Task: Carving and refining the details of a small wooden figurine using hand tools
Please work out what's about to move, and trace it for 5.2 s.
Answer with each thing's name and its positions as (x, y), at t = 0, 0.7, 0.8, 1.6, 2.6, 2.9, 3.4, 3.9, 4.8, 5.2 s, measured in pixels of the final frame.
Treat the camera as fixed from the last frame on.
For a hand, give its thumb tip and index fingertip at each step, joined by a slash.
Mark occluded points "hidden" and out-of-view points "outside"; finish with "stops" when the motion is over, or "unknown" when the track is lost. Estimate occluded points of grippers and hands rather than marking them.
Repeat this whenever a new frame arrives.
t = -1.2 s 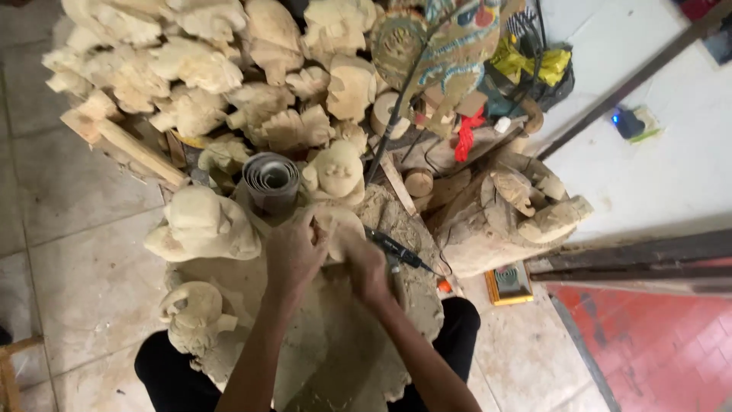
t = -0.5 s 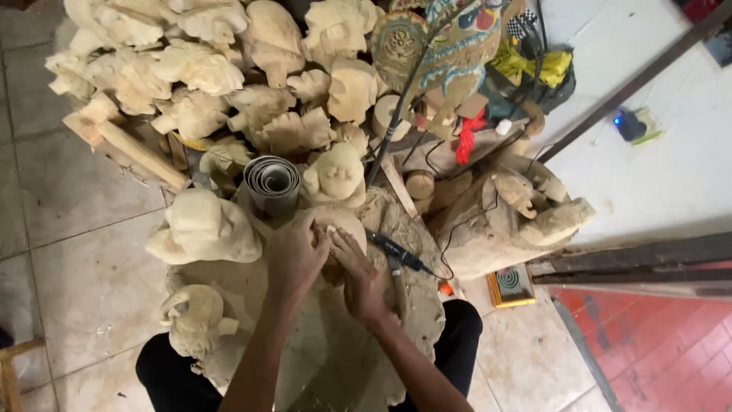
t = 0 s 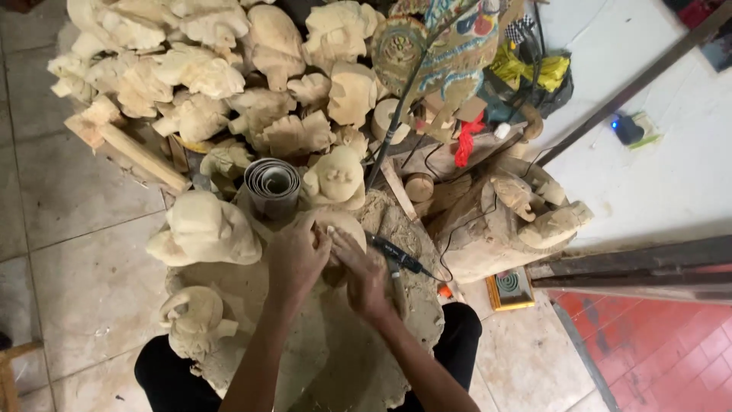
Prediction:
left hand: (320, 229)/(320, 212) (324, 227)/(323, 208) (319, 227)/(318, 207) (325, 228)/(322, 213) (328, 223)/(322, 207) (317, 226)/(317, 217) (321, 231)/(318, 218) (313, 226)/(313, 228) (326, 225)/(320, 213) (319, 227)/(318, 212)
right hand: (337, 257)/(331, 251) (359, 215)/(349, 204) (356, 237)/(347, 226) (355, 234)/(347, 216) (344, 250)/(328, 236) (349, 232)/(348, 231) (355, 242)/(343, 226) (342, 247)/(337, 233) (338, 256)/(324, 237) (358, 227)/(343, 213)

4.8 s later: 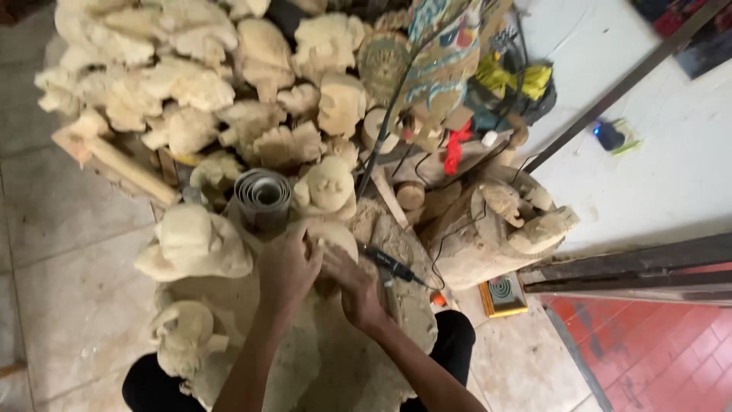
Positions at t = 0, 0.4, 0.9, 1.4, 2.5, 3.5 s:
rounded pale wooden figurine head: (325, 246) (321, 254) (322, 257) (324, 255) (325, 249) (311, 255)
left hand: (317, 240)/(311, 228) (310, 242)/(308, 227) (309, 245)/(307, 225) (314, 250)/(313, 218) (312, 242)/(313, 219) (287, 254)/(286, 234)
right hand: (329, 270)/(315, 252) (348, 241)/(333, 228) (350, 236)/(337, 225) (339, 235)/(329, 230) (331, 265)/(320, 245) (337, 252)/(333, 244)

